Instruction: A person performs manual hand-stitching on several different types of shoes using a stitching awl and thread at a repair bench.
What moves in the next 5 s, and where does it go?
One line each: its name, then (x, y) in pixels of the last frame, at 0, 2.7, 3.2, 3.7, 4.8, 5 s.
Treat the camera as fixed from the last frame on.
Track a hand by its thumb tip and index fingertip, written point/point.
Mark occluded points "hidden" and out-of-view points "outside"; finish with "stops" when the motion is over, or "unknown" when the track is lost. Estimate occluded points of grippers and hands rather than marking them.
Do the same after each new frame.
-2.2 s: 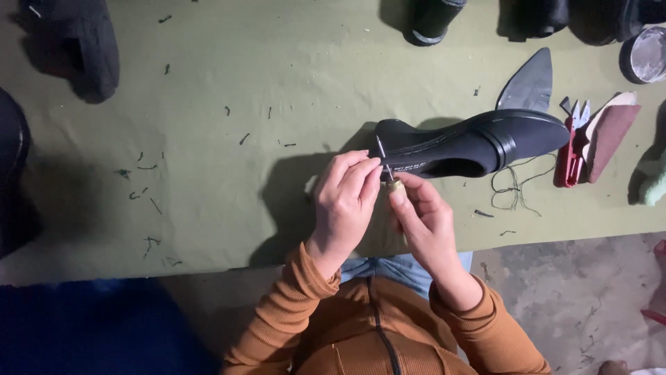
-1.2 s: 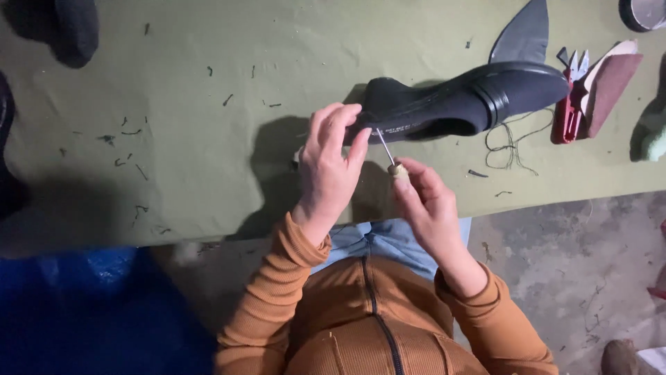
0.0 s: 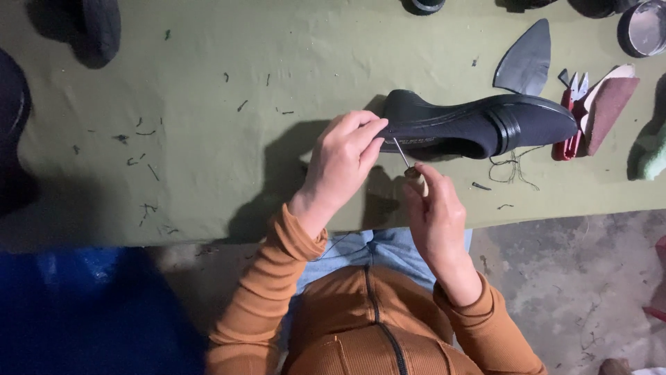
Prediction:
wooden-handled stitching awl: (412, 172) hidden hidden (409, 94) (403, 179) (409, 182)

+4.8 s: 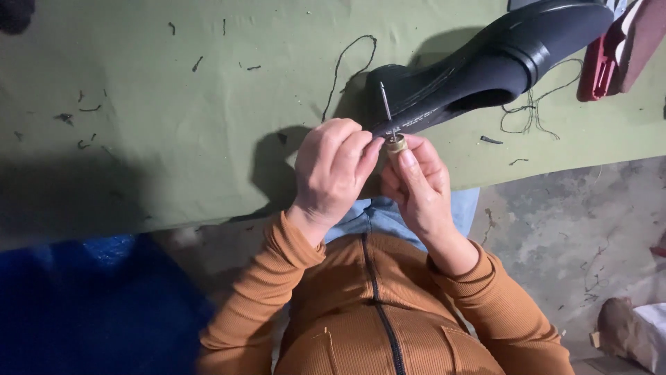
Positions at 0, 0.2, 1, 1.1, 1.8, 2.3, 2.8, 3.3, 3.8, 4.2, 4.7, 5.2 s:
black loafer shoe: (484, 68) (484, 71) (465, 50) (467, 51) (477, 47) (480, 44) (489, 44) (479, 50) (476, 48) (481, 55) (483, 53) (485, 58)
wooden-handled stitching awl: (395, 142) (402, 145) (405, 106) (407, 107) (429, 123) (436, 111) (436, 100) (441, 90) (436, 93) (446, 86) (446, 87) (424, 109)
left hand: (381, 139)/(373, 129) (382, 142)/(364, 126) (370, 95)/(364, 84) (367, 88)/(364, 81) (366, 77)/(367, 84) (364, 65)/(365, 69) (366, 47)/(369, 56) (366, 32)/(368, 50) (370, 28)/(372, 49) (383, 22)/(385, 42) (380, 24)/(382, 41) (386, 38)/(386, 44)
right hand: (405, 156)/(391, 140) (411, 156)/(396, 140) (409, 129)/(414, 95) (415, 129)/(418, 97) (438, 147)/(437, 113) (448, 131)/(445, 102) (443, 118)/(447, 89) (445, 110)/(453, 87) (446, 104)/(448, 97) (449, 109)/(441, 106) (461, 100)/(444, 114) (426, 134)/(423, 124)

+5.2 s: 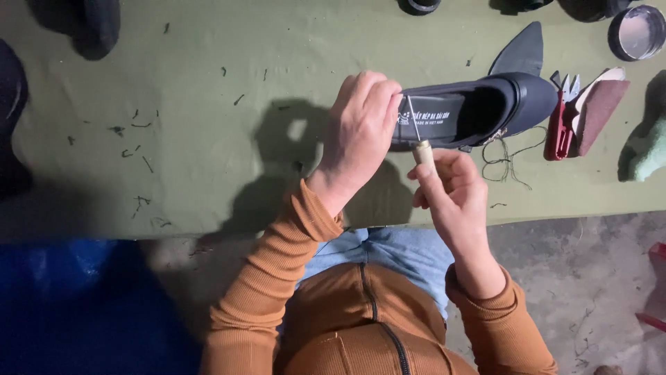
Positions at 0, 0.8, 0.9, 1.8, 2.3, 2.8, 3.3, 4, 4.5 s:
black loafer shoe: (468, 111) (468, 112) (467, 113) (463, 119) (457, 131) (457, 136) (461, 138) (465, 121) (467, 118)
wooden-handled stitching awl: (421, 147) (420, 148) (413, 139) (416, 150) (403, 177) (391, 181) (394, 187) (411, 171) (400, 167)
long black thread: (368, 93) (368, 93) (368, 93) (368, 93) (368, 93) (368, 93) (368, 93) (369, 101) (386, 88)
left hand: (396, 90)/(395, 95) (384, 101)/(381, 107) (380, 102)/(382, 110) (387, 89)/(385, 96) (381, 138)/(384, 127) (373, 164)/(374, 156) (348, 100)/(347, 90) (350, 123)/(350, 123) (368, 100)/(377, 105)
right hand: (423, 167)/(420, 159) (426, 172)/(422, 143) (439, 175)/(424, 144) (416, 171)/(423, 140) (417, 191)/(391, 171) (391, 203)/(393, 177) (396, 206)/(398, 184) (416, 194)/(416, 167) (406, 190)/(406, 165)

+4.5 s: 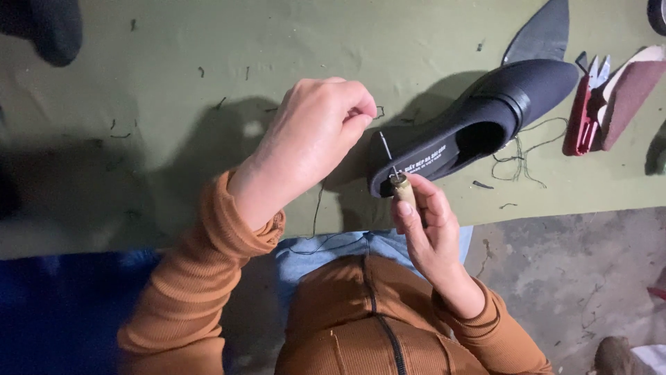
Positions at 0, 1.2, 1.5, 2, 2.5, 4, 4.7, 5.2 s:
black loafer shoe: (473, 125) (470, 137) (471, 135) (471, 135) (471, 140) (470, 141) (460, 127) (456, 149)
wooden-handled stitching awl: (399, 179) (403, 190) (400, 186) (400, 185) (400, 189) (383, 156) (390, 138) (391, 174)
long black thread: (375, 112) (373, 144) (294, 262) (366, 169) (371, 174) (375, 165) (369, 145) (358, 186)
left hand: (360, 111)/(369, 116) (369, 104)/(392, 100) (376, 131)/(399, 134) (366, 140)/(373, 128) (370, 128)/(389, 113) (366, 138)/(372, 124) (372, 115)/(376, 110) (365, 145)/(370, 137)
right hand: (405, 205)/(405, 176) (405, 211)/(407, 182) (406, 211)/(407, 182) (404, 208)/(408, 180) (405, 213)/(406, 183) (386, 175)/(391, 149) (393, 152)/(390, 142) (390, 194)/(400, 170)

